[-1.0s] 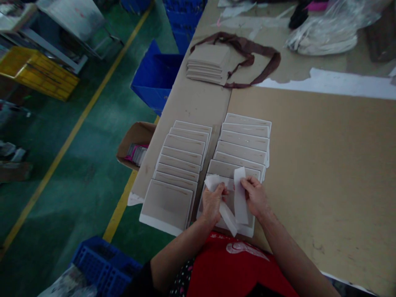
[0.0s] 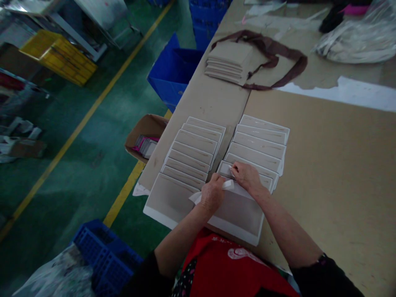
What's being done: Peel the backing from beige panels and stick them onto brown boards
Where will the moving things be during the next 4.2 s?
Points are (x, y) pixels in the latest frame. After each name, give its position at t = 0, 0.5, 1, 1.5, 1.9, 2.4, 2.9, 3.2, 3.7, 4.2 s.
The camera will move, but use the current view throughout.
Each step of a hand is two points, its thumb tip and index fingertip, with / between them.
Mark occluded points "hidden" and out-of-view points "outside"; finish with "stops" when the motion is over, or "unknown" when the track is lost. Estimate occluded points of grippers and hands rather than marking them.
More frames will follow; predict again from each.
white fabric strip: (239, 182) (238, 182) (237, 181) (238, 181) (242, 177) stops
left hand: (221, 187)/(226, 182) (222, 182)/(227, 176) (220, 185)/(224, 180) (221, 184)/(224, 169) stops
right hand: (231, 168)/(234, 171) (232, 166)/(232, 170) (232, 166)/(230, 169) (232, 166)/(231, 169) (253, 182)/(253, 180) (264, 180)/(264, 182) (265, 181)/(264, 183) (265, 179)/(265, 183) (264, 179)/(265, 183) (281, 183)/(288, 182)

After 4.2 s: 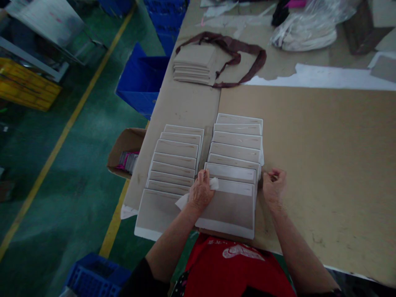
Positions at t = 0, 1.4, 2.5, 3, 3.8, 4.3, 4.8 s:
bunch of white fabric strips: (197, 193) (226, 206) (206, 191) (207, 192) (207, 191) (203, 214) (205, 225)
left hand: (210, 186)/(209, 170) (242, 194)/(238, 187) (208, 192)/(209, 193) (207, 193)/(208, 194) (207, 193)/(207, 195) (212, 197)/(211, 196) (217, 205)/(218, 203)
right hand: (265, 173)/(271, 170) (226, 188)/(230, 186) (257, 199)/(258, 196) (253, 198)/(254, 195) (253, 201)/(256, 202) (243, 203)/(240, 206) (226, 192)/(226, 199)

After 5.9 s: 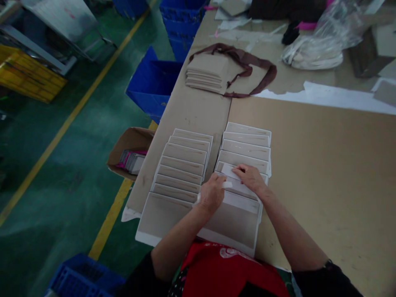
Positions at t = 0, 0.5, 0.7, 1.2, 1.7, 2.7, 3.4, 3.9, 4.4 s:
bunch of white fabric strips: (212, 191) (210, 189) (210, 189) (209, 187) (209, 186) (208, 187) (217, 197) (229, 205) (231, 198)
left hand: (220, 187)/(227, 179) (221, 180)/(224, 179) (221, 181)/(223, 177) (222, 180)/(224, 171) (220, 181)/(223, 169) (219, 182)/(224, 168) (226, 182)/(223, 178) (241, 192)/(239, 189) (244, 182)/(239, 184)
right hand: (233, 169)/(234, 174) (228, 167)/(230, 172) (228, 167)/(230, 171) (230, 168)/(231, 171) (257, 177)/(256, 179) (266, 177)/(269, 175) (252, 180)/(248, 181) (235, 183)/(235, 191) (240, 180)/(239, 182)

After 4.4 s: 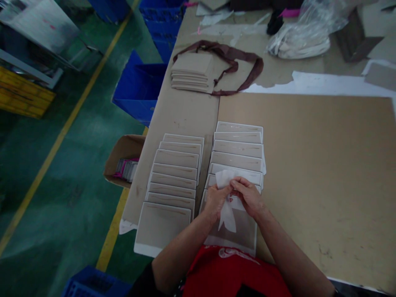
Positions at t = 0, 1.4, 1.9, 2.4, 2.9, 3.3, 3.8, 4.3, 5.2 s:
bunch of white fabric strips: (225, 202) (207, 178) (206, 178) (206, 177) (207, 173) (206, 173) (206, 173) (207, 171) (224, 176)
white fabric strip: hidden (234, 168) (233, 165) (232, 165) (235, 161) stops
left hand: (237, 185)/(234, 186) (219, 169)/(221, 168) (220, 169)/(219, 168) (220, 168)/(216, 159) (220, 168)/(217, 157) (220, 167)/(217, 157) (220, 167)/(217, 157) (219, 167)/(216, 157) (228, 166)/(229, 172)
right hand: (233, 183)/(232, 184) (222, 157)/(225, 162) (221, 156)/(224, 160) (221, 157)/(224, 159) (243, 164)/(243, 163) (255, 162)/(258, 161) (260, 163)/(263, 159) (258, 158)/(256, 159) (232, 161)/(229, 162)

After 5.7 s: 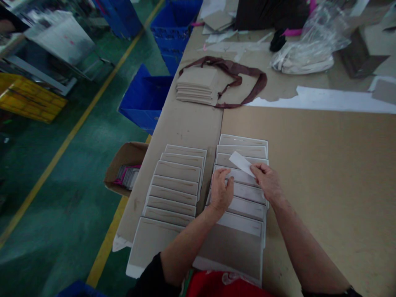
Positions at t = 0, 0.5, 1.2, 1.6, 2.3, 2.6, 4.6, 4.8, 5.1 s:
left hand: (232, 178)/(232, 171) (220, 170)/(224, 169) (223, 170)/(223, 159) stops
right hand: (250, 167)/(249, 169) (237, 157)/(236, 161) (237, 157)/(237, 161) (258, 165)/(256, 163) (261, 161)/(264, 163) (267, 161)/(270, 162) outside outside outside

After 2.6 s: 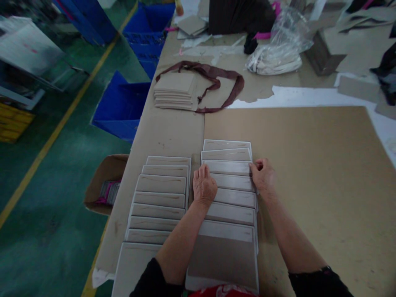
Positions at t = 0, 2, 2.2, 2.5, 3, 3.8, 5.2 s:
small bunch of white fabric strips: hidden outside outside outside outside (233, 238) (216, 188)
right hand: (252, 163)/(255, 163) outside outside outside outside (250, 251)/(243, 244) (241, 186)/(245, 190)

